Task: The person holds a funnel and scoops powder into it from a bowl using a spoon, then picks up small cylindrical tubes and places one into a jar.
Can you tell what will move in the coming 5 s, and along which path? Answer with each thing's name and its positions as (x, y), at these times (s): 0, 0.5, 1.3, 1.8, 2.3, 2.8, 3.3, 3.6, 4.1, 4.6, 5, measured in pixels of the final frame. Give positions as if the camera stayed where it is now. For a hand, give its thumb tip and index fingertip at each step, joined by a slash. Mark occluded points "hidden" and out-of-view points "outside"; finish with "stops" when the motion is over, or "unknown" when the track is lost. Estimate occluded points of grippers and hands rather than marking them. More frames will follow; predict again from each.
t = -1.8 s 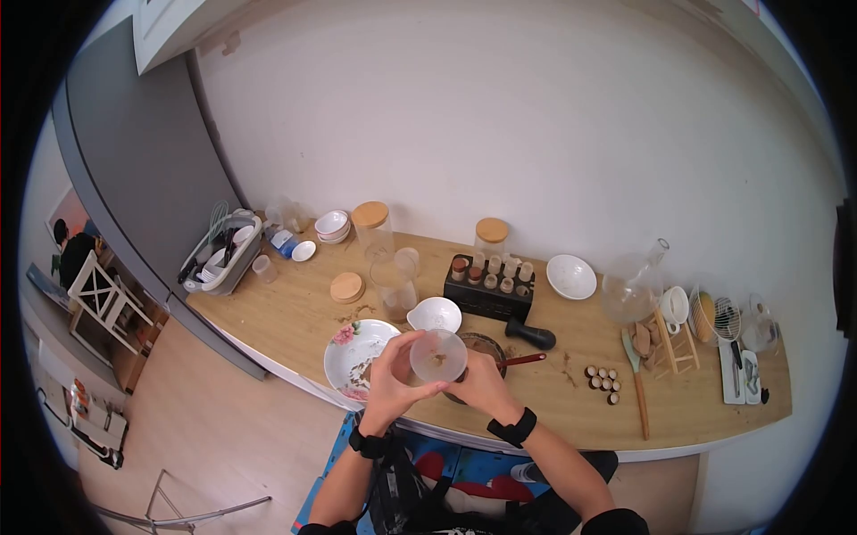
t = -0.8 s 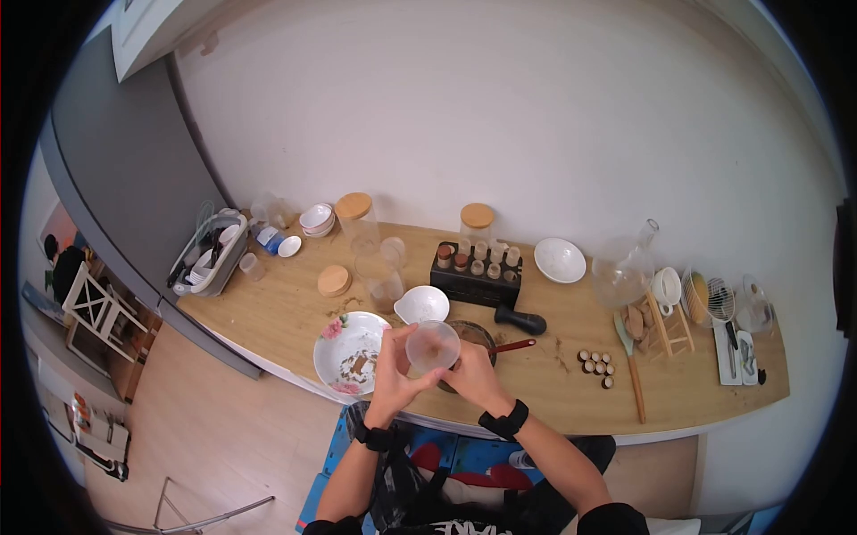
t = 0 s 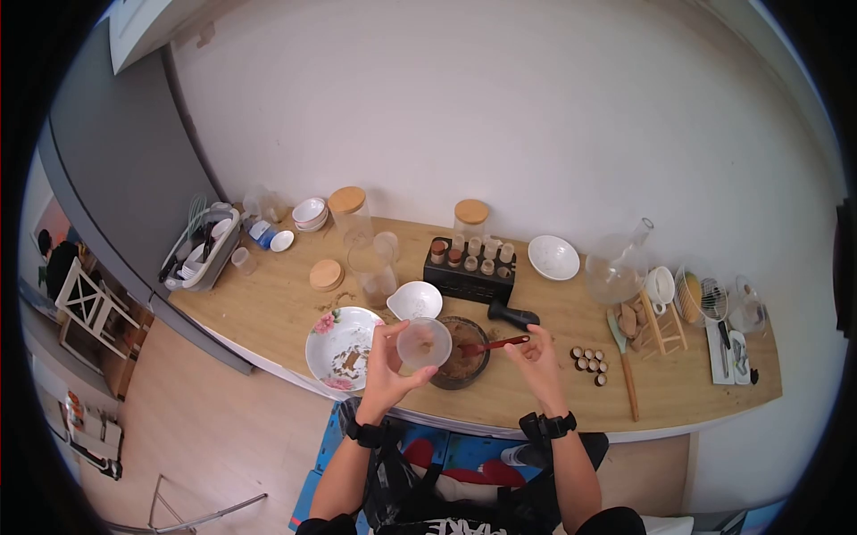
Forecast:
red spoon: (497, 344) (494, 325) (487, 324) (499, 330) (517, 297) (483, 316) (481, 322) (474, 332) (472, 340) (509, 323) (501, 330)
right hand: (512, 346)/(529, 328) (501, 315)/(500, 313) (487, 312)/(490, 311) (510, 317)/(505, 320) (546, 273)/(535, 279) (504, 299)/(495, 300) (502, 309)/(494, 307) (489, 325)/(482, 320) (479, 343)/(472, 334) (523, 322)/(520, 315) (511, 319)/(507, 318)

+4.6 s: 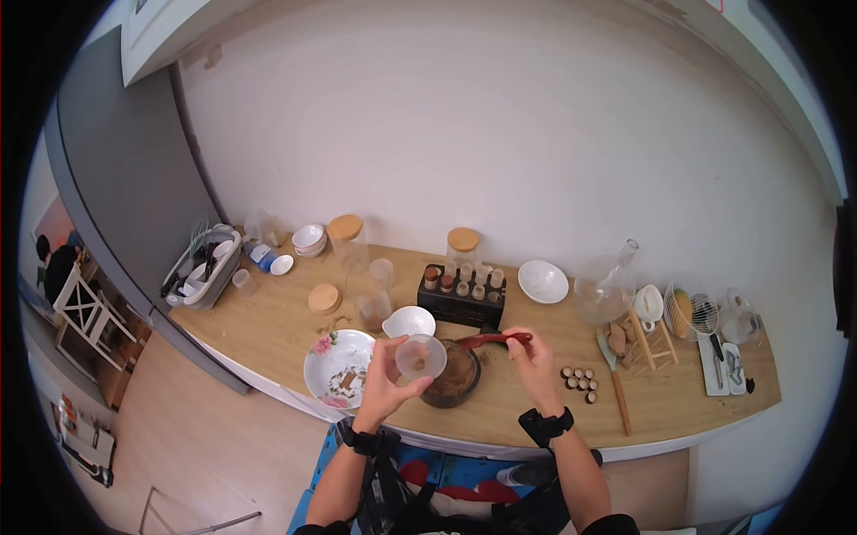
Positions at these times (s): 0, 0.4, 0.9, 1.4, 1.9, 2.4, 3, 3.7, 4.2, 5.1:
red spoon: (493, 338) (488, 348) (500, 339) (491, 321) (469, 331) (465, 340) (490, 377) (507, 356) (502, 325) (469, 334)
right hand: (509, 340)/(507, 334) (500, 339)/(496, 339) (522, 326)/(513, 329) (527, 304)/(513, 305) (497, 322)/(486, 321) (483, 345)/(477, 337) (503, 365)/(504, 368) (530, 344)/(522, 348) (535, 308)/(523, 311) (491, 328)/(484, 326)

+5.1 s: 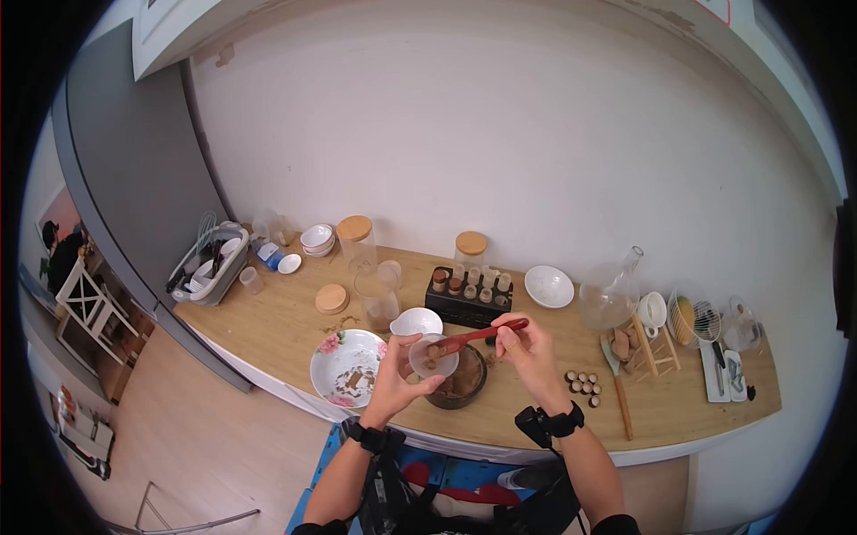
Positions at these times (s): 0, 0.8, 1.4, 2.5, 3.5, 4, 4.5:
red spoon: (479, 334) (509, 336) (481, 347) (481, 326) (500, 366) (503, 358) (500, 321)
right hand: (501, 329)/(493, 327) (528, 333)/(524, 329) (492, 337)/(488, 338) (504, 316)/(495, 316) (514, 358)/(511, 358) (525, 349)/(518, 351) (533, 304)/(522, 307)

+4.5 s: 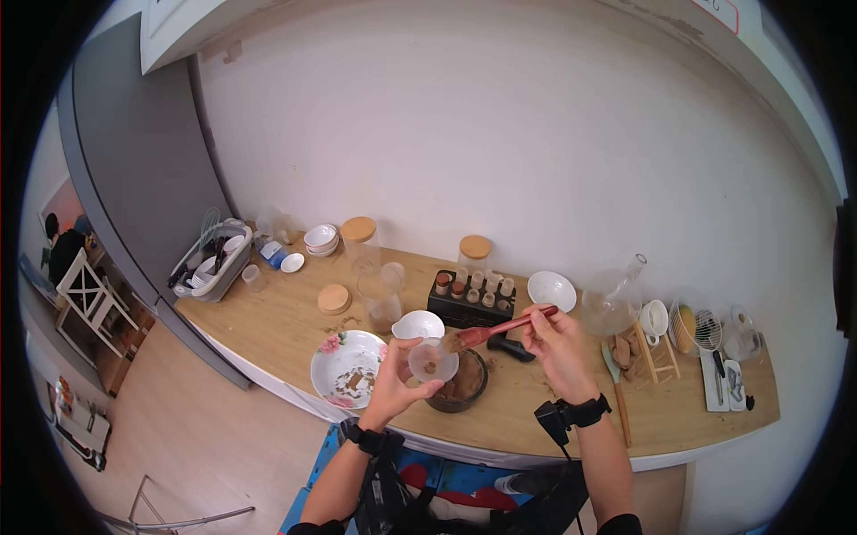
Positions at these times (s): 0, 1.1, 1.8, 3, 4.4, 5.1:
red spoon: (503, 326) (489, 338) (494, 368) (496, 338) (505, 332) (478, 351)
right hand: (537, 310)/(526, 312) (503, 343)/(497, 336) (503, 362)/(501, 363) (516, 338)/(509, 332) (540, 318)/(527, 319) (484, 354)/(478, 347)

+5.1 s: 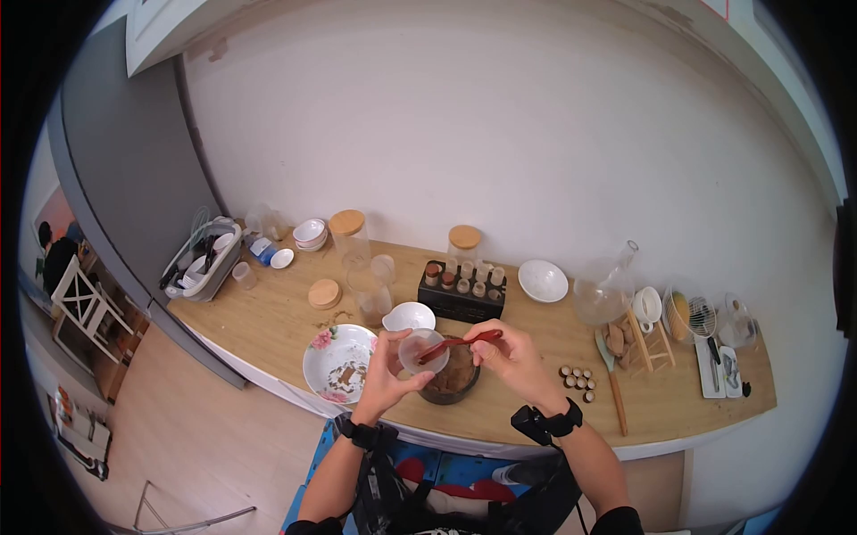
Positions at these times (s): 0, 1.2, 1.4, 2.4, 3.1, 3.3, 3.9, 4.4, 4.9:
clear plastic funnel: (423, 353) (423, 352) (423, 352) (422, 357) (356, 356) stops
red spoon: (459, 341) (483, 361) (490, 360) stops
clear cylindrical tube: hidden hidden hidden hidden (441, 341) (445, 324) (446, 325) (447, 321) (439, 330)
left hand: (434, 376)/(410, 335) (433, 376)/(411, 334) (433, 376)/(410, 334) (433, 382)/(408, 339) (370, 361)/(342, 353) (371, 363)/(342, 356) (369, 372)/(334, 355) (364, 368)/(333, 355) (371, 367)/(360, 359)
right hand: (474, 345)/(467, 338) (492, 366)/(501, 350) (489, 375)/(497, 364) (416, 377)/(421, 359) (434, 341)/(443, 331) (439, 324)/(451, 316) (438, 330)/(447, 315) (440, 327)/(450, 310) (434, 340)/(444, 321)

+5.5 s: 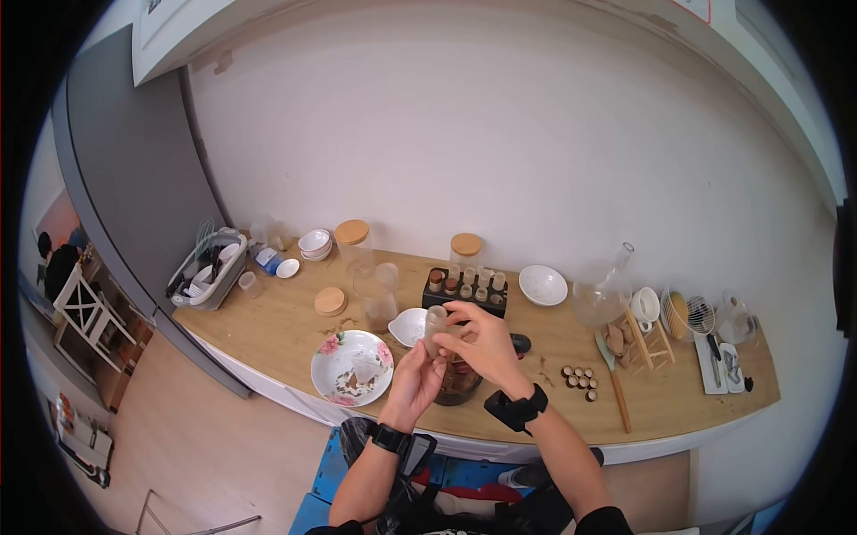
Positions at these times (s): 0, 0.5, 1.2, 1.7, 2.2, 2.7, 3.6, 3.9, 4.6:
clear cylindrical tube: (435, 330) (391, 316) (354, 281) (360, 275) (369, 278) (370, 280) (368, 268) (368, 273) (426, 284)
left hand: (418, 340)/(435, 333) (380, 326)/(400, 319) (334, 285)/(343, 286) (354, 265)/(335, 256) (370, 270)/(359, 250) (373, 268)/(361, 251) (370, 258)/(360, 258) (370, 265)/(355, 258) (395, 288)/(402, 291)
right hand: (441, 338)/(449, 311) (533, 368)/(532, 364) (515, 384)/(515, 386) (515, 387)/(516, 388) (513, 387)/(515, 388) (515, 388)/(515, 390) (515, 389)/(513, 391) (515, 389)/(514, 391) (443, 287)/(451, 258)

